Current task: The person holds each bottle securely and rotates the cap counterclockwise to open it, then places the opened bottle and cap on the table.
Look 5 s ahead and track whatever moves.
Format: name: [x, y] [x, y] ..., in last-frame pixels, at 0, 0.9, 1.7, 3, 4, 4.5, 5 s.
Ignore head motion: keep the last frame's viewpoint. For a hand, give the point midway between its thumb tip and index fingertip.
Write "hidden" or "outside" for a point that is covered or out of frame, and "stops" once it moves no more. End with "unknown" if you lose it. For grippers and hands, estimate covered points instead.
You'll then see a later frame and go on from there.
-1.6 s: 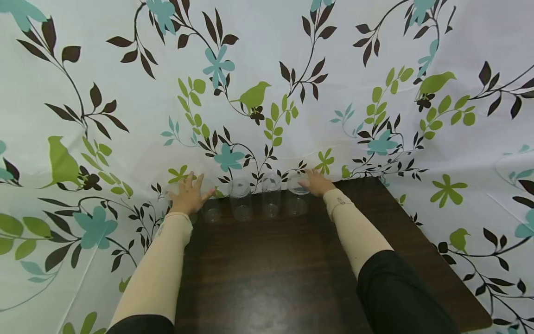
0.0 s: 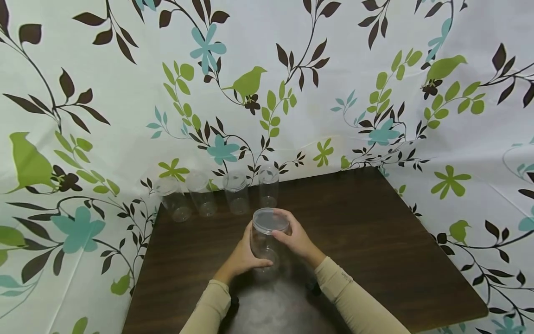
left hand: [261, 243] [264, 243] [256, 244] [256, 244] [255, 241] stops

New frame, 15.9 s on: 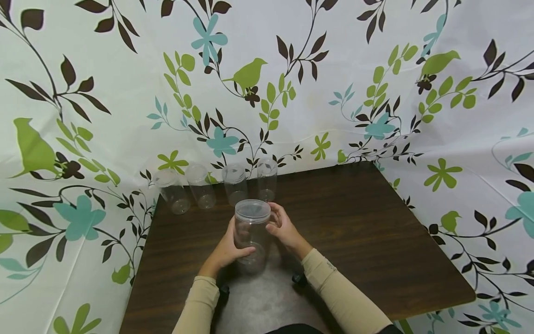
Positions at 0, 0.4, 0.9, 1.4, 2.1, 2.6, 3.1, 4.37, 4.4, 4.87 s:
wide clear plastic jar: [251, 238] [256, 240] [256, 240] [243, 233] [220, 224] [192, 220] [169, 222] [164, 226] stops
wide translucent screw lid: [253, 210] [257, 212] [268, 197] [306, 179] [302, 186] [301, 186] [302, 186] [305, 189] stops
left hand: [243, 232] [250, 235] [249, 235] [234, 231] [211, 230] [183, 229] [162, 233] [154, 239] stops
right hand: [264, 214] [259, 215] [272, 199] [312, 173] [306, 185] [305, 187] [305, 187] [268, 183] stops

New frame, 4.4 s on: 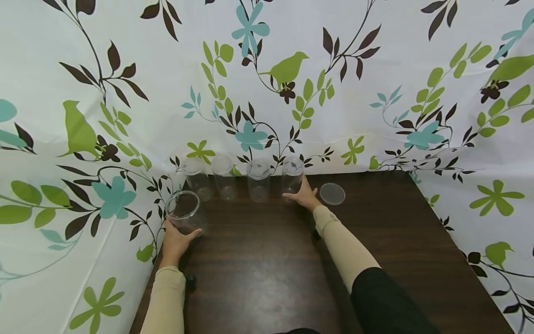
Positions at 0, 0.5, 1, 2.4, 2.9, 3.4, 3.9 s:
narrow clear plastic jar: [291, 181] [293, 182] [290, 208] [267, 240] stops
small translucent screw lid: [293, 165] [295, 165] [293, 181] [254, 214] [252, 215] [255, 214] [256, 212]
left hand: [179, 225] [182, 224] [191, 255] [257, 214] [255, 215] [248, 213] [254, 211]
right hand: [292, 182] [290, 185] [285, 204] [261, 239] [262, 238] stops

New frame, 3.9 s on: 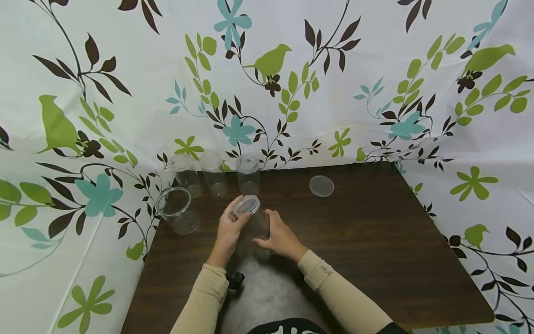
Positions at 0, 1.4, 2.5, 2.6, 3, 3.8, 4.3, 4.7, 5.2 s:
narrow clear plastic jar: [257, 231] [257, 231] [258, 235] [258, 238] [257, 236] [259, 242] [257, 238] [257, 238] [259, 247]
left hand: [243, 205] [232, 206] [229, 207] [229, 207] [238, 207] [233, 208] [241, 209] [239, 207] [232, 210]
right hand: [255, 229] [256, 231] [254, 235] [253, 238] [254, 236] [254, 242] [253, 238] [254, 238] [252, 247]

